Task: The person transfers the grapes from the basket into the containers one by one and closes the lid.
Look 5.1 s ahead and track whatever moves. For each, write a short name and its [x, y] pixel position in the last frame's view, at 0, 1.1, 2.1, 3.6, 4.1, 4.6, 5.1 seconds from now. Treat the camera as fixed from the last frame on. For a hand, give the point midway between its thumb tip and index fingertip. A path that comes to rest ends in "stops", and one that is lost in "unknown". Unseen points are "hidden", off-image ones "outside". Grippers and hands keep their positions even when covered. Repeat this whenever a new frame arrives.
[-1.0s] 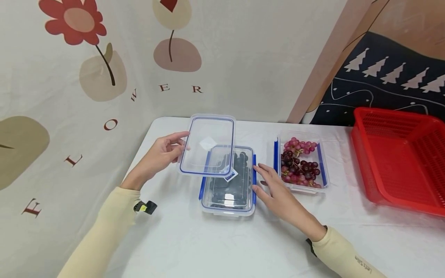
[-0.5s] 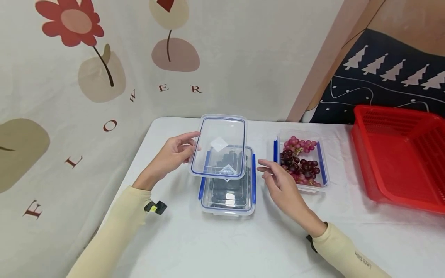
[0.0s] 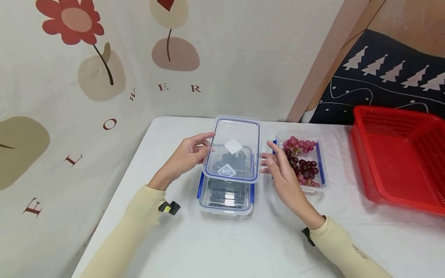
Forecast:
clear plastic lid with blue rim: [233, 149] [262, 156] [286, 156] [308, 154] [314, 142] [330, 132] [314, 148]
left hand: [206, 142] [235, 148] [256, 148] [277, 148] [281, 142] [286, 132] [286, 138]
right hand: [262, 151] [284, 151] [308, 150] [332, 147] [337, 146] [347, 144] [341, 150]

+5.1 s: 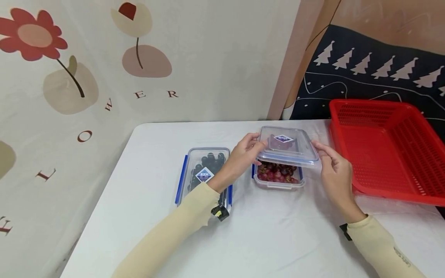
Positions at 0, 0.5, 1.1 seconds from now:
clear plastic lid with blue rim: [286, 145] [280, 152] hidden
left hand: [258, 138] [254, 151] unknown
right hand: [313, 146] [296, 155] unknown

